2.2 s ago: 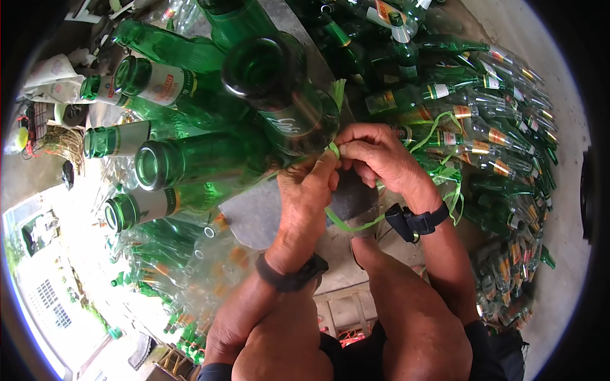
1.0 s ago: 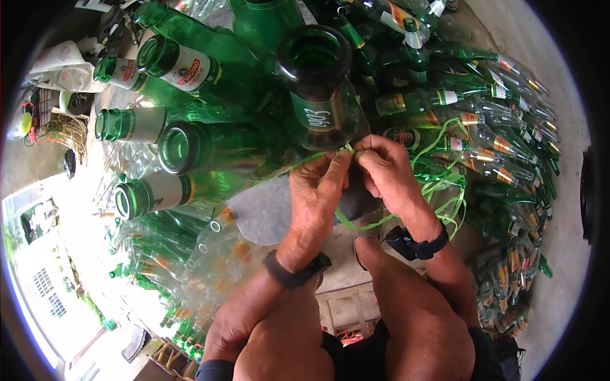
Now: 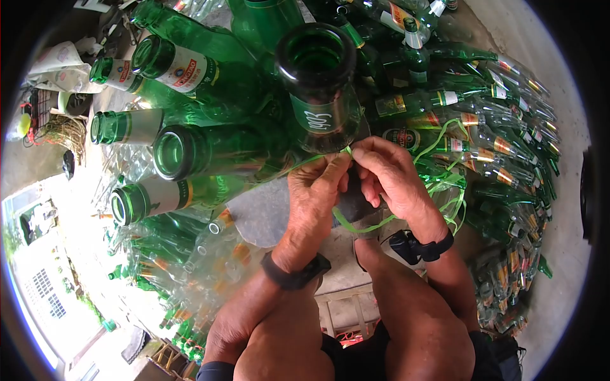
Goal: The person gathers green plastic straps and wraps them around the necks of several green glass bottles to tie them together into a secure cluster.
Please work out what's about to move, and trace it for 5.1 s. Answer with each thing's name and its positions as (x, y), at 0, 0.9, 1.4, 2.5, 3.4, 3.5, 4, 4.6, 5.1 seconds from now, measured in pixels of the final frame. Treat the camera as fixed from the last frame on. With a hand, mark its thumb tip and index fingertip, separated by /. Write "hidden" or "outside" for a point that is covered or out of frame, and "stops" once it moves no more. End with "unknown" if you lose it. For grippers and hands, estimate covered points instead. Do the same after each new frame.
green plastic strap: (347, 152) (340, 161) (339, 158) (335, 158) (330, 194) stops
right hand: (361, 150)/(357, 158) (355, 128)/(354, 138) (354, 126)/(353, 138) (376, 136)/(369, 134) (451, 243)/(446, 236) (456, 253)/(450, 242) (570, 283)/(567, 247) unknown

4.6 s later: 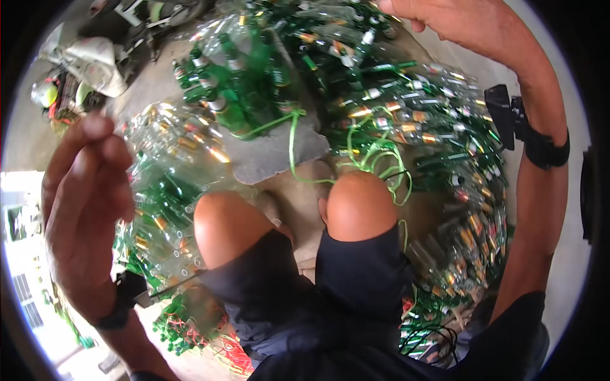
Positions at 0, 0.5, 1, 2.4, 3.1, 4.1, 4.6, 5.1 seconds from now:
left hand: (75, 158)/(105, 117) (50, 198)/(56, 178) (54, 250)/(52, 232) (82, 293)/(80, 286) (255, 359)/(257, 345) (248, 348)/(249, 335) (246, 345)/(249, 334) (242, 335)/(245, 325)
right hand: (387, 5)/(389, 17) (508, 52)/(506, 49) (495, 117)/(490, 102) (415, 297)/(416, 290) (400, 339)/(394, 332) (401, 303)/(396, 297) (406, 304)/(401, 298) (407, 294)/(402, 287)

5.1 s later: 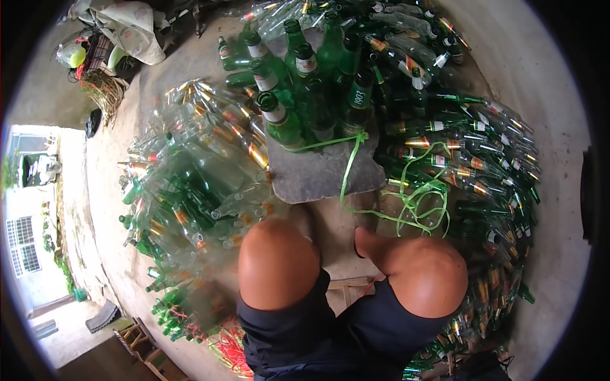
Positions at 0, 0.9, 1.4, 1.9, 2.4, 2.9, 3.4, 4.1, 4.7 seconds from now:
left hand: (246, 344)/(251, 334) (240, 336)/(245, 330) (237, 341)/(243, 335) (232, 343)/(241, 339) (143, 122)/(208, 93) (308, 54)/(300, 30) (332, 103)/(318, 74) (334, 109)/(320, 97) (340, 120)/(323, 109)
right hand: (415, 339)/(413, 331) (419, 347)/(418, 340) (427, 337)/(425, 331) (446, 321)/(444, 314) (517, 191)/(516, 173) (329, 2)/outside (291, 34)/(285, 16) (293, 39)/(296, 25) (294, 35)/(298, 21)

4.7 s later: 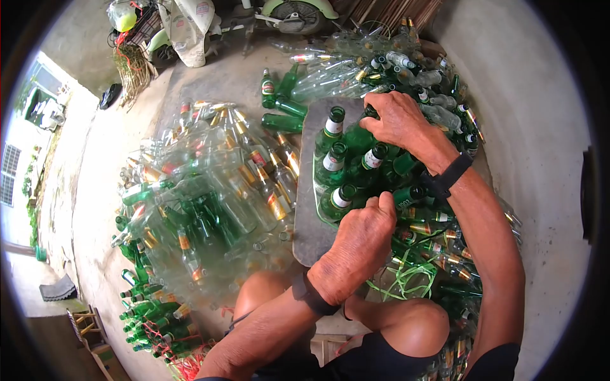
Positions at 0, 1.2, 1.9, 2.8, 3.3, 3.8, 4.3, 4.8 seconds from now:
left hand: (390, 221)/(381, 209) (389, 229)/(383, 212) (389, 228)/(383, 208) (384, 225)/(372, 207) (384, 223)/(376, 200) (380, 218)/(371, 191) (382, 218)/(380, 185) (385, 226)/(380, 192)
right hand: (368, 121)/(375, 108) (372, 113)/(380, 93) (376, 170)/(386, 160) (372, 182)/(387, 173) (394, 182)/(404, 158) (501, 273)/(498, 268) (458, 315)/(464, 315) (450, 309)/(456, 308)

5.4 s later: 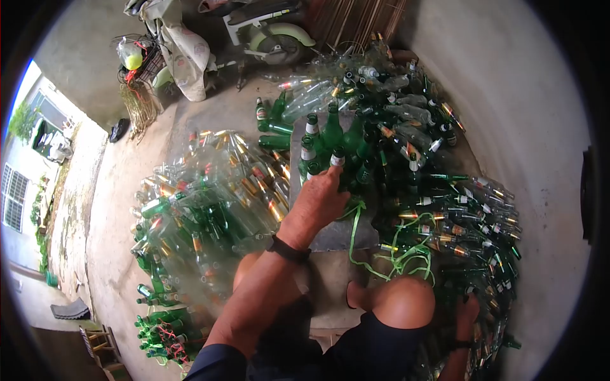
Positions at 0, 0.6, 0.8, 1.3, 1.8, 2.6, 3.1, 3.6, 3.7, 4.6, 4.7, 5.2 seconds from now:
unlabeled green glass bottle: (454, 293) (481, 249) (485, 197) (377, 105) (347, 124) (333, 146) (331, 141) stops
left hand: (347, 194)/(339, 170) (344, 193)/(338, 168) (345, 192)/(337, 166) (347, 191)/(328, 152) (351, 190)/(331, 150) (349, 189)/(331, 148) (348, 189)/(331, 150) (344, 191)/(332, 150) (344, 193)/(333, 152) (246, 298)/(222, 267) (230, 320)/(213, 292) (244, 358)/(244, 350)
right hand: (459, 297)/(466, 295) (518, 256)/(520, 258) (535, 200)/(533, 202) (408, 76)/(415, 88) (350, 95)/(367, 98) (331, 131)/(345, 128) (329, 124)/(346, 122) (376, 198)/(383, 204) (374, 217)/(378, 219) (385, 296)/(385, 284) (384, 296)/(386, 284) (390, 289)/(392, 278)

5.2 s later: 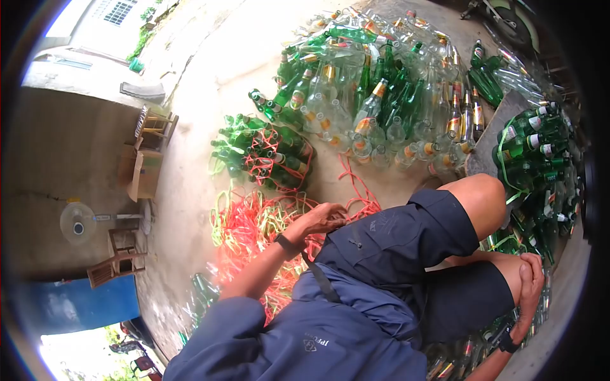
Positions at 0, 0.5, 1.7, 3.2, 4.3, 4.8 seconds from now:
green plastic strap: (512, 198) (512, 198) (512, 198) (543, 210) (568, 175) (564, 184)
left hand: (347, 222)/(347, 214) (356, 217)/(356, 208) (522, 258)/(530, 239) (553, 186)/(558, 171) (557, 189)/(562, 170) (556, 189)/(561, 167)
right hand: (525, 265)/(524, 261) (524, 265)/(523, 258) (526, 251)/(524, 249) (545, 215)/(538, 219) (567, 168)/(569, 176) (564, 179)/(563, 187)

